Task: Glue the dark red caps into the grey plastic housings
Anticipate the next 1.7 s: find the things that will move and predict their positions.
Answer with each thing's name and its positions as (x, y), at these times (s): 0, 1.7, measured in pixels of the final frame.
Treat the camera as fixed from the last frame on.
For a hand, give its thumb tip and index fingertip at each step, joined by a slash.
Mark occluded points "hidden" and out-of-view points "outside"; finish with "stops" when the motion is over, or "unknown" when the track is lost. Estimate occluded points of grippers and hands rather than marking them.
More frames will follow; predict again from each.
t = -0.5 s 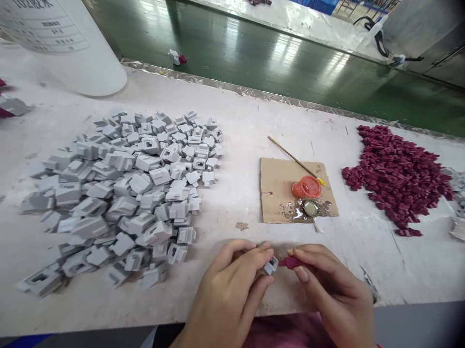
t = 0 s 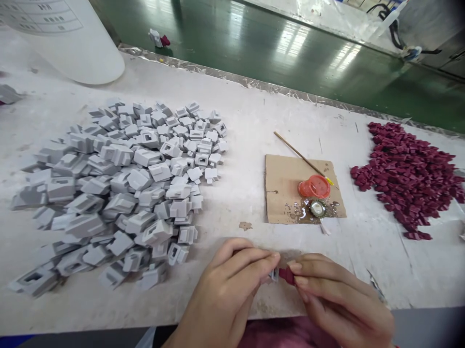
dark red cap: (287, 276) (299, 27)
left hand: (260, 277)/(283, 259) (316, 34)/(306, 39)
right hand: (303, 284)/(295, 286) (419, 238)/(404, 226)

